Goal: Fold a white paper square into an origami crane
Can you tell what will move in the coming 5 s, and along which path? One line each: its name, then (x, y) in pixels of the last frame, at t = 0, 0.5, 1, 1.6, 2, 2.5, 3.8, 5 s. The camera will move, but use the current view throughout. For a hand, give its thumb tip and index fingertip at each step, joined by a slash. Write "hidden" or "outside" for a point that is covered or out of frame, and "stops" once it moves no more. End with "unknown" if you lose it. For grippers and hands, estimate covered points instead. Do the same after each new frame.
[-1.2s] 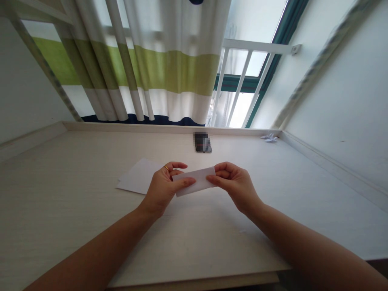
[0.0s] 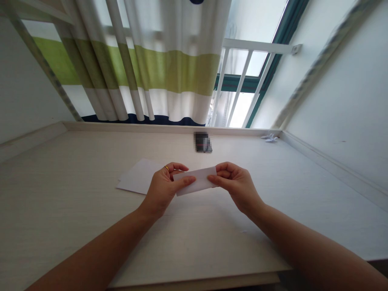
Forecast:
left hand: (196, 176)/(186, 169) (195, 175)/(185, 169) (195, 175)/(185, 170) (195, 177)/(186, 172) (195, 175)/(187, 171) (198, 180)/(190, 177) (198, 178)/(197, 182) (197, 176)/(193, 184)
right hand: (209, 176)/(214, 172) (209, 175)/(214, 171) (209, 176)/(214, 171) (210, 176)/(214, 171) (210, 175)/(214, 171) (211, 170)/(210, 175) (207, 174)/(206, 183) (203, 174)/(204, 183)

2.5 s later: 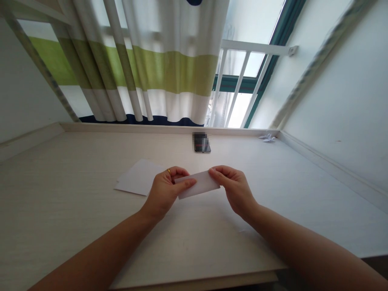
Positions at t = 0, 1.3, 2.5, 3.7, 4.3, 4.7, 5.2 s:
folded white paper: (197, 184) (195, 187) (196, 186) (190, 178) (186, 174) (198, 183) (197, 192)
left hand: (197, 180)/(189, 177) (197, 178)/(196, 183) (195, 177)/(191, 184) (189, 170)/(185, 178) (184, 167)/(181, 175) (194, 183)/(194, 184) (195, 206)/(196, 192)
right hand: (210, 170)/(208, 176) (205, 174)/(204, 183) (201, 174)/(202, 183) (195, 189)/(198, 195) (193, 199)/(198, 202) (208, 190)/(200, 170) (208, 191)/(204, 197)

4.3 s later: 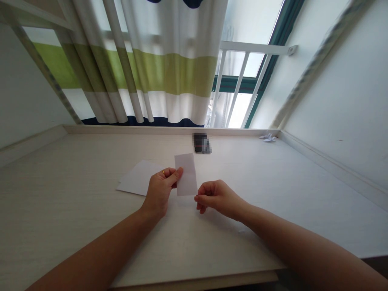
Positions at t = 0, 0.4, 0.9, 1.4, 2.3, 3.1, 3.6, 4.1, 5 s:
folded white paper: (186, 175) (199, 183) (198, 192) (196, 193) (196, 191) (195, 190) (195, 189) (198, 191) (198, 193)
left hand: (185, 167)/(181, 176) (195, 183)/(195, 185) (196, 206)/(197, 192) (193, 203)/(194, 191) (196, 202)/(195, 189) (193, 197)/(180, 187) (196, 192)/(191, 184) (200, 184)/(196, 188) (199, 178)/(202, 184)
right hand: (194, 199)/(198, 202) (208, 190)/(200, 170) (208, 192)/(204, 197) (207, 207)/(199, 194) (206, 195)/(201, 191) unknown

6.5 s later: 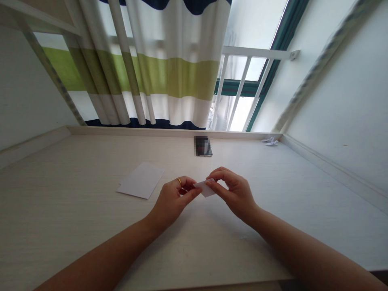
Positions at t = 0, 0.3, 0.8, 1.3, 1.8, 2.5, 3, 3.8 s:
folded white paper: (206, 189) (206, 189) (207, 189) (207, 191) (210, 198) (210, 201) (206, 193) (200, 202)
left hand: (201, 188)/(198, 187) (201, 188)/(200, 188) (200, 188)/(199, 189) (200, 190)/(200, 192) (200, 194)/(198, 201) (205, 193)/(203, 198) (200, 188)/(196, 194) (198, 185)/(196, 188)
right hand: (208, 181)/(208, 183) (210, 181)/(211, 182) (211, 182)/(212, 184) (212, 183)/(212, 185) (214, 183)/(217, 190) (207, 186)/(212, 194) (207, 182)/(206, 189) (201, 188)/(200, 196)

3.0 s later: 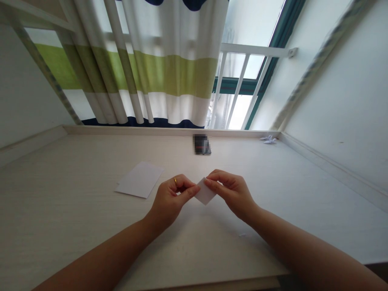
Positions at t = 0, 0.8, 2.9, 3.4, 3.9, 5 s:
folded white paper: (205, 192) (199, 201) (198, 196) (198, 196) (199, 197) (197, 179)
right hand: (206, 180)/(205, 188) (199, 186)/(199, 195) (202, 196)/(204, 187) (201, 193)/(205, 181) (206, 180)/(205, 178) (194, 193)/(201, 164)

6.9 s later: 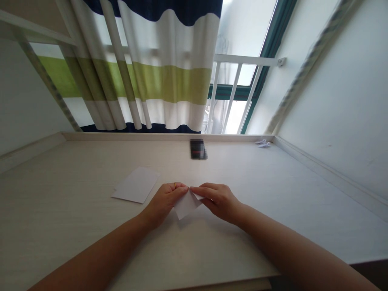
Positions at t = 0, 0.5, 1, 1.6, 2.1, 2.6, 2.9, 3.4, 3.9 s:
right hand: (201, 194)/(188, 191) (204, 194)/(189, 194) (204, 195)/(189, 194) (206, 197)/(192, 200) (197, 189)/(191, 188) (192, 191)/(197, 199) stops

